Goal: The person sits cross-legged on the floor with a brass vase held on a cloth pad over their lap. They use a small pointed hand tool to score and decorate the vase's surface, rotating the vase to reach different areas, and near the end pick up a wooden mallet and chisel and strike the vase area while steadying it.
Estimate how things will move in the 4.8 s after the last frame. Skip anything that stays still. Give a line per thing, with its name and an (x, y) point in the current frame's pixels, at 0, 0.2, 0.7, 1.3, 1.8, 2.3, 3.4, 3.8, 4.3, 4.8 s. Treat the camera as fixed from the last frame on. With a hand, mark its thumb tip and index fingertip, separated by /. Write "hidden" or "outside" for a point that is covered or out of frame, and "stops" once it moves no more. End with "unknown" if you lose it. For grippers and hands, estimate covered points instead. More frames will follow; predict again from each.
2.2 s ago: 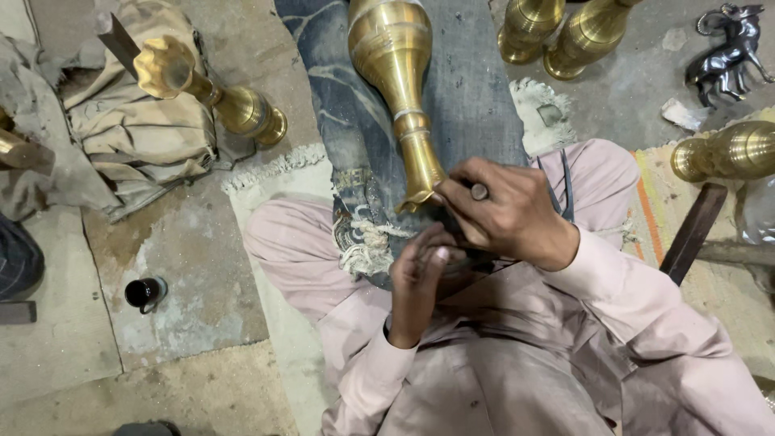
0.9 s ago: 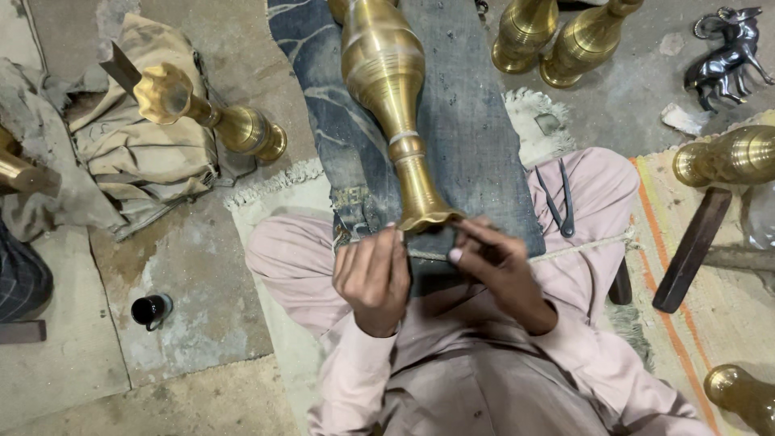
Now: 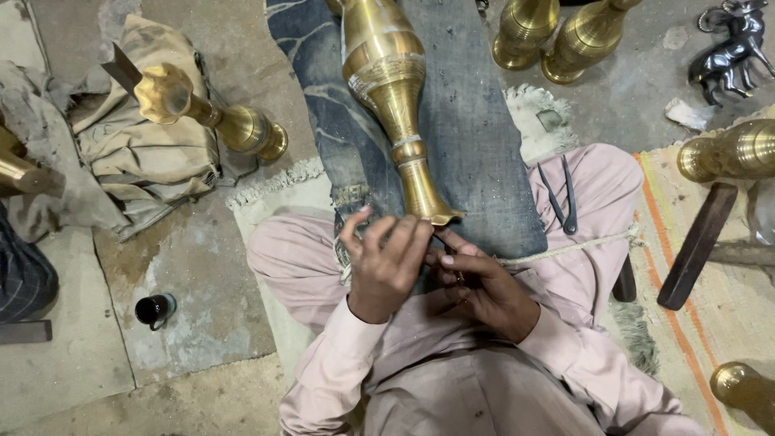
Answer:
brass vase with fluted rim: (390, 87) (390, 88) (392, 91) (398, 106) (400, 117) (403, 120) (400, 121) stops
small pointed hand tool: (453, 264) (455, 265) (470, 304) (502, 193) (466, 196) (476, 191) (474, 194) stops
left hand: (422, 232)/(425, 217) (422, 239)/(414, 220) (427, 242)/(430, 226) (410, 252)/(414, 238) (411, 263)/(417, 247) (415, 263)/(420, 249) (414, 261)/(417, 250) (412, 264)/(417, 250) stops
right hand: (447, 259)/(425, 228) (445, 260)/(426, 230) (463, 293)/(442, 252) (492, 207)/(497, 169) (459, 208)/(465, 177) (454, 204)/(460, 192) (452, 208)/(458, 196) (450, 207)/(455, 194) (450, 209)/(456, 197) (451, 214)/(458, 203)

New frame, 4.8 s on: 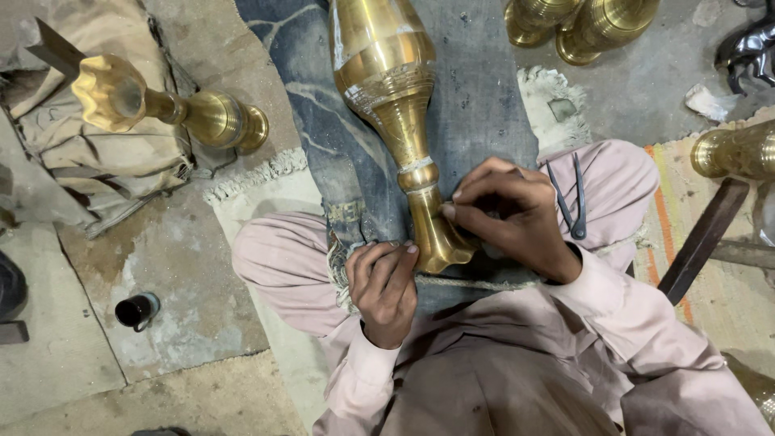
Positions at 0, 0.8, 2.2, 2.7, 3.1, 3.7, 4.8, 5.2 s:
brass vase with fluted rim: (391, 102) (390, 88) (385, 51) (384, 59) (374, 76) (364, 92) (362, 102) (364, 100)
small pointed hand tool: (475, 196) (472, 196) (458, 181) (468, 213) (480, 231) (495, 253) (445, 213) (456, 201)
left hand: (405, 262)/(411, 246) (404, 249)/(409, 234) (425, 226)/(432, 200) (415, 218)/(440, 193) (398, 244)/(429, 228) (387, 266)/(412, 235) (386, 279)/(417, 245) (397, 277)/(416, 245)
right hand: (451, 212)/(459, 201) (453, 210)/(456, 204) (437, 189)/(434, 175) (446, 219)/(428, 198) (434, 273)/(426, 255) (457, 266)/(453, 242) (439, 224)/(442, 209) (452, 212)/(457, 198)

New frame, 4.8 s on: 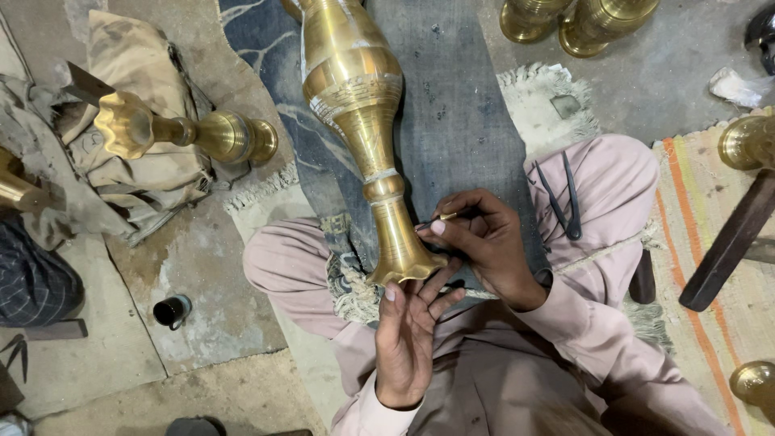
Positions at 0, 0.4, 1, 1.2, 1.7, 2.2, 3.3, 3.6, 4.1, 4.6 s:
brass vase with fluted rim: (361, 111) (363, 109) (407, 93) (420, 89) (442, 87) (438, 85) (403, 94) (400, 98) (397, 108) (408, 121)
small pointed hand tool: (449, 216) (461, 203) (503, 188) (490, 201) (488, 207) (490, 186) (532, 239) (534, 236) (530, 248) (542, 254)
left hand: (388, 283)/(422, 249) (399, 281)/(422, 249) (455, 259)/(468, 235) (479, 256)/(493, 230) (500, 264)/(505, 220) (501, 257)/(510, 224) (414, 261)/(409, 248) (417, 264)/(412, 251) (413, 275)/(411, 259) (422, 279)/(419, 269)
right hand: (443, 227)/(447, 212) (457, 214)/(461, 200) (489, 202)/(484, 184) (460, 236)/(430, 205) (485, 248)/(483, 238) (468, 219)/(470, 222) (501, 240)/(494, 228) (500, 238)/(494, 225) (497, 255)/(488, 239) (509, 265)/(496, 247)

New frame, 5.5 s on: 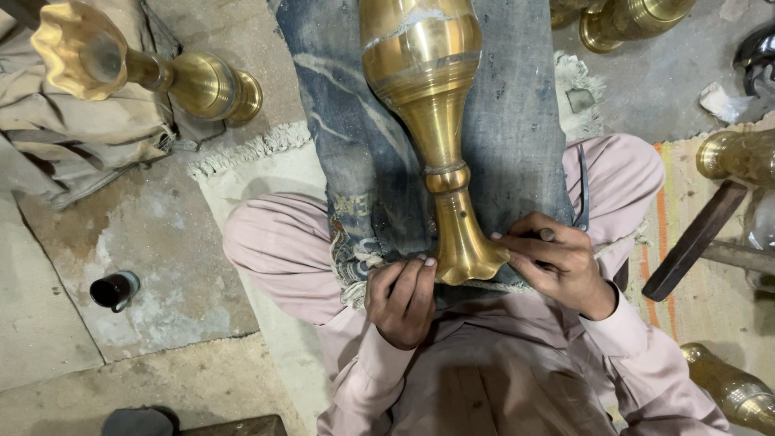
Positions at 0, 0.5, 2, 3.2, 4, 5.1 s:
brass vase with fluted rim: (429, 97) (427, 96) (406, 104) (412, 111) (409, 107) (400, 107)
small pointed hand tool: (540, 235) (542, 246) (493, 218) (477, 204) stops
left hand: (423, 273)/(430, 261) (425, 270)/(427, 259) (400, 273)/(413, 255) (405, 269)/(415, 252) (404, 269)/(414, 252) (399, 272)/(408, 254)
right hand: (509, 252)/(499, 235) (506, 252)/(502, 245) (489, 229)/(504, 183) (467, 210)/(478, 200) (465, 214)/(476, 205) (458, 215)/(468, 205)

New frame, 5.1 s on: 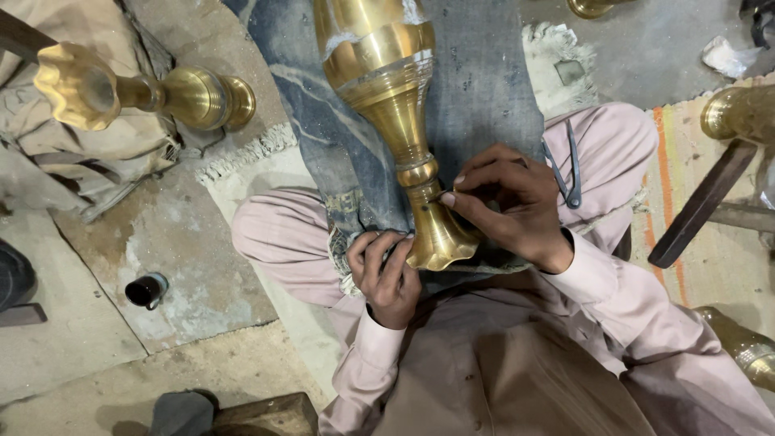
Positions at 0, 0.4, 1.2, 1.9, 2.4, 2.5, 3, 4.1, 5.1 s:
brass vase with fluted rim: (390, 94) (386, 95) (386, 94) (389, 82) (404, 71) (410, 71) (428, 69) (431, 73) (413, 84)
small pointed hand tool: (467, 184) (467, 185) (468, 190) (469, 187) (526, 164) (516, 166) (502, 173) (500, 161) (491, 173)
left hand: (403, 256)/(409, 239) (402, 254)/(410, 238) (402, 253)/(408, 236) (405, 247)/(408, 227) (427, 241)/(432, 227) (434, 234)/(437, 222) (452, 232)/(452, 222) (446, 243)/(451, 226) (426, 251)/(436, 236)
right hand: (452, 198)/(461, 188) (452, 200)/(461, 190) (454, 206)/(461, 195) (464, 199)/(473, 187) (512, 178)/(519, 155) (505, 181)/(506, 147) (472, 196)/(469, 176) (468, 198)/(468, 179) (456, 210)/(454, 196)

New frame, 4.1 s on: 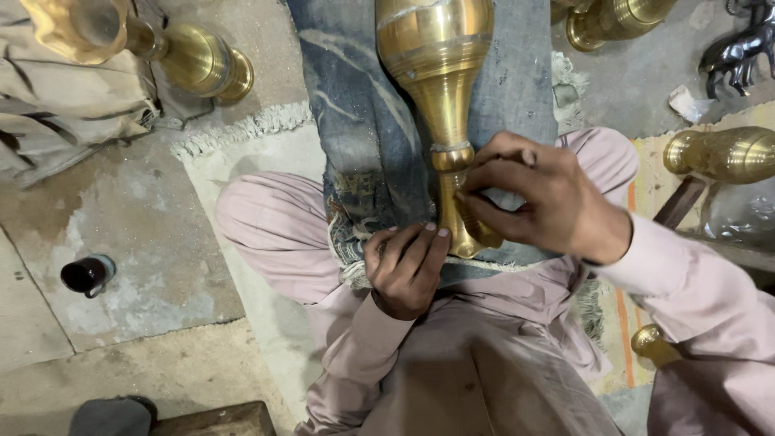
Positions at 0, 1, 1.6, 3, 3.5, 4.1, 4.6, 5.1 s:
brass vase with fluted rim: (440, 78) (421, 85) (408, 89) (371, 101) (371, 95) (405, 85) (415, 80) (402, 86)
small pointed hand tool: (504, 167) (493, 177) (481, 173) (455, 175) (450, 185) (488, 179) (496, 161) (481, 161)
left hand: (435, 246)/(443, 229) (414, 253)/(429, 237) (403, 248)/(417, 240) (376, 262)/(387, 251) (378, 260)/(389, 246) (406, 239)/(417, 234) (415, 239)/(424, 232) (403, 243)/(414, 237)
right hand: (468, 200)/(471, 181) (456, 211)/(457, 197) (450, 216)/(447, 199) (439, 224)/(439, 210) (444, 204)/(439, 179) (443, 207)/(444, 187) (449, 201)/(451, 185) (447, 210)/(445, 193)

